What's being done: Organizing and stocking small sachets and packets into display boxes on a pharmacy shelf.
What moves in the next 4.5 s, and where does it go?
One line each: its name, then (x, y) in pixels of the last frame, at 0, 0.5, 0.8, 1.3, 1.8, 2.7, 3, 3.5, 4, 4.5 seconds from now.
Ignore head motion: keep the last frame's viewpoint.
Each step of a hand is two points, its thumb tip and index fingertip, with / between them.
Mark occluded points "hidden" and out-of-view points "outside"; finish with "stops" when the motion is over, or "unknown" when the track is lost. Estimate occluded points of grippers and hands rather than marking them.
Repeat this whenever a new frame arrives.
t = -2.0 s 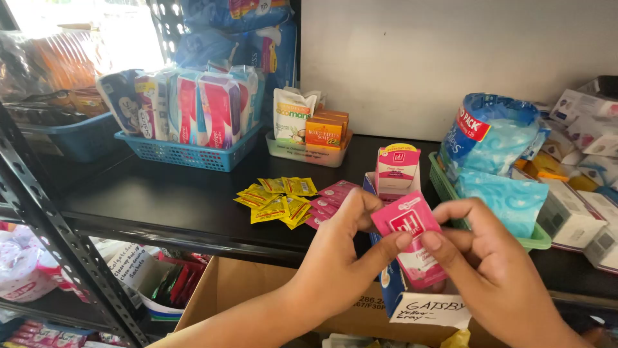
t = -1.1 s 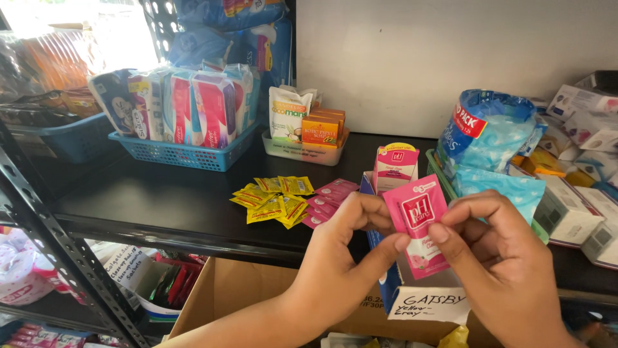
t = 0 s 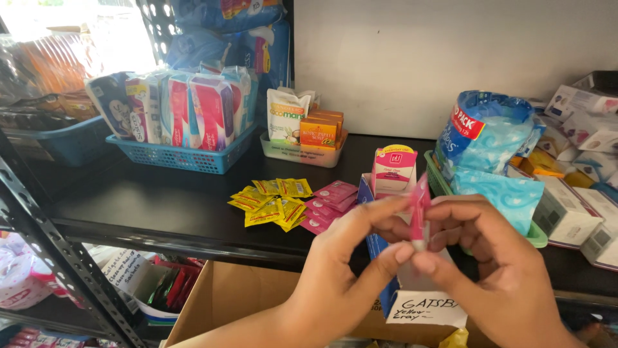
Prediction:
pink pH Care sachet: (419, 215) (445, 227) (434, 241) (449, 208) (430, 196) (432, 196) (432, 193) (417, 207) stops
blue and white box labeled Gatsby: (410, 271) (410, 271) (410, 271) (410, 271) (410, 271) (433, 285) (434, 286) (431, 280) stops
small pink pH Care display box: (393, 174) (393, 174) (393, 174) (393, 174) (393, 174) (416, 212) stops
left hand: (406, 250)/(403, 202) (406, 259)/(400, 228) (420, 275)/(405, 262) (426, 283)/(419, 239) (396, 251)/(388, 221) (419, 287)/(415, 239) (399, 256)/(398, 204) (402, 260)/(389, 205) (405, 262)/(394, 194) (401, 260)/(395, 202)
right hand: (423, 258)/(430, 215) (458, 222)/(440, 218) (440, 245)/(434, 229) (448, 234)/(448, 215) (437, 208)/(434, 196) (443, 209)/(448, 197) (450, 202)/(454, 200) (437, 214)/(441, 203) (436, 201)/(448, 180) (431, 201)/(434, 184)

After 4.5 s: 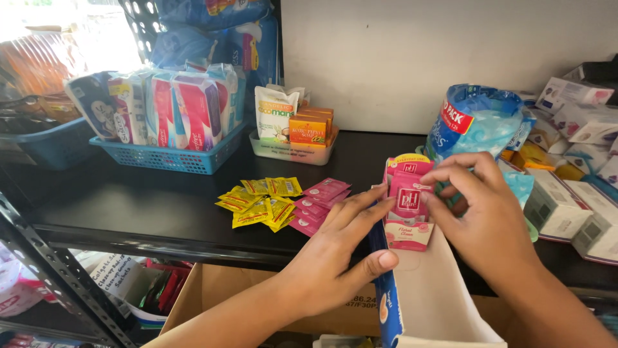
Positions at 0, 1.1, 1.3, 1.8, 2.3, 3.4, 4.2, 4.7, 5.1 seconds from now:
pink pH Care sachet: (409, 201) (393, 177) stops
pink pH Care sachet: hidden (311, 185) (311, 185) (313, 191) (306, 194) (403, 209) (406, 208) (407, 204) (403, 203)
blue and white box labeled Gatsby: (425, 277) (418, 266) stops
small pink pH Care display box: (409, 208) (378, 193) stops
left hand: (394, 260)/(388, 200) (306, 192)/(305, 159) (298, 196)/(289, 163) (296, 204)/(292, 186) (295, 203)/(292, 183) (393, 221)/(377, 212) (402, 222)/(395, 213) (406, 223)/(392, 201) (410, 236)/(396, 196)
right hand: (425, 198)/(427, 180) (346, 179)/(344, 164) (327, 187)/(318, 168) (323, 207)/(309, 179) (313, 192)/(315, 185) (422, 202)/(416, 189) (421, 204)/(419, 195) (424, 199)/(438, 163) (423, 203)/(427, 193)

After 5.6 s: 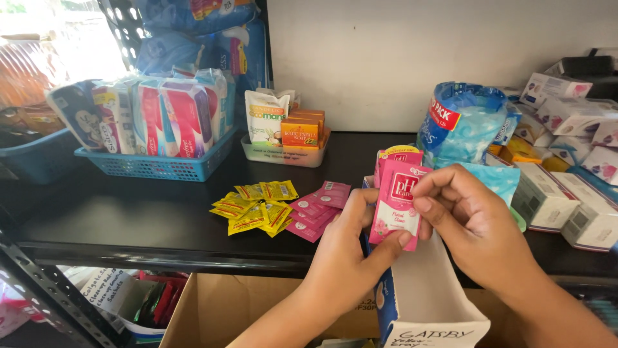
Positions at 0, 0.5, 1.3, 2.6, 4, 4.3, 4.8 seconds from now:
pink pH Care sachet: (400, 206) (412, 192) (427, 191) (426, 187) (401, 199) (398, 198) hidden
pink pH Care sachet: hidden hidden hidden (331, 195) (331, 195) (322, 195) (310, 196)
left hand: (409, 237)/(392, 203) (410, 241)/(400, 212) (411, 240)/(391, 211) (400, 233)/(391, 215) (407, 233)/(398, 219) (358, 185)/(353, 182) (296, 215)/(292, 198)
right hand: (420, 204)/(418, 199) (426, 199)/(416, 198) (437, 201)/(424, 182) (425, 199)/(417, 184) (424, 202)/(421, 187) (408, 191)/(405, 176) (326, 208)/(317, 189)

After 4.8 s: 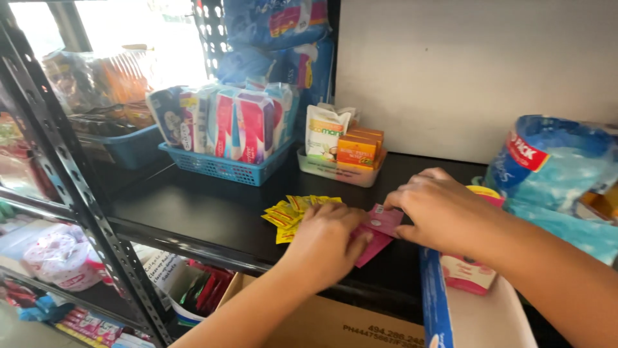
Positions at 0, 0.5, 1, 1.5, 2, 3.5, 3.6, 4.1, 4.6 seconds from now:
pink pH Care sachet: (383, 220) (373, 220) (386, 239) (427, 279) (428, 276) (441, 254) (438, 254) (472, 266) (526, 223)
left hand: (366, 237)/(363, 219) (356, 236)/(358, 221) (375, 246)/(368, 207) (419, 287)/(407, 281) (423, 304)/(412, 294) (418, 300)/(405, 280) (417, 305)/(403, 288) outside/(446, 303) outside/(458, 289)
right hand: (397, 235)/(389, 214) (394, 235)/(400, 226) (412, 237)/(417, 224) (441, 286)/(438, 266) (436, 281)/(429, 262) (447, 270)/(436, 245) (453, 272)/(466, 257) (458, 286)/(444, 262) (527, 233)/(524, 207)

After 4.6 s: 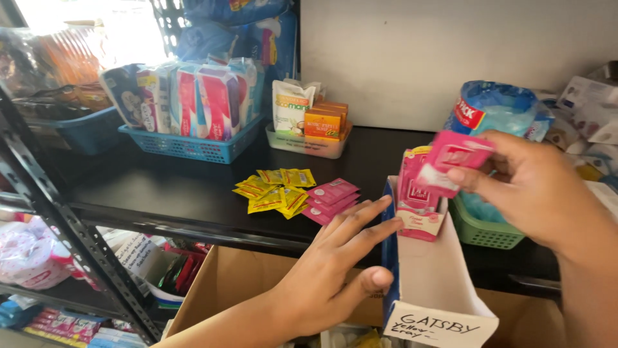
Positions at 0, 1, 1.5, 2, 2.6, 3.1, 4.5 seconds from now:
pink pH Care sachet: (451, 164) (429, 189) hidden hidden hidden hidden hidden
pink pH Care sachet: (333, 190) (333, 190) (333, 190) (326, 189) (324, 193) (352, 213) (361, 198)
left hand: (390, 277)/(395, 221) (379, 254)/(379, 202) (311, 210)/(305, 187) (305, 210)/(297, 192) (309, 208)/(302, 187) (335, 207)/(324, 201) (365, 237)/(367, 221)
right hand: (454, 175)/(453, 154) (433, 189)/(438, 173) (351, 188)/(350, 171) (342, 206)/(316, 180) (343, 187)/(335, 180) (367, 226)/(367, 223) (384, 231)/(381, 230)

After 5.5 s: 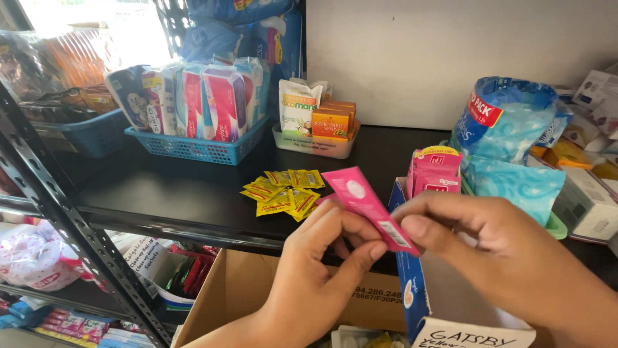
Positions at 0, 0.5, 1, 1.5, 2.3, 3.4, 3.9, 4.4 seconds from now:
pink pH Care sachet: (370, 210) (379, 206) (392, 212) (413, 205) (450, 177) hidden hidden hidden
pink pH Care sachet: hidden hidden (344, 198) (344, 198) (344, 198) (342, 207) (341, 213) (347, 224)
left hand: (380, 249)/(372, 242) (371, 238)/(349, 193) (377, 246)/(382, 222) (391, 264)/(396, 213) (437, 268)/(431, 210) (338, 219)/(337, 191) (327, 228)/(319, 207) (342, 249)/(323, 219)
right hand: (401, 241)/(391, 237) (406, 240)/(421, 243) (402, 219)/(410, 201) (426, 218)/(410, 185) (458, 181)/(469, 165) (348, 219)/(346, 202) (356, 227)/(337, 204) (368, 239)/(339, 209)

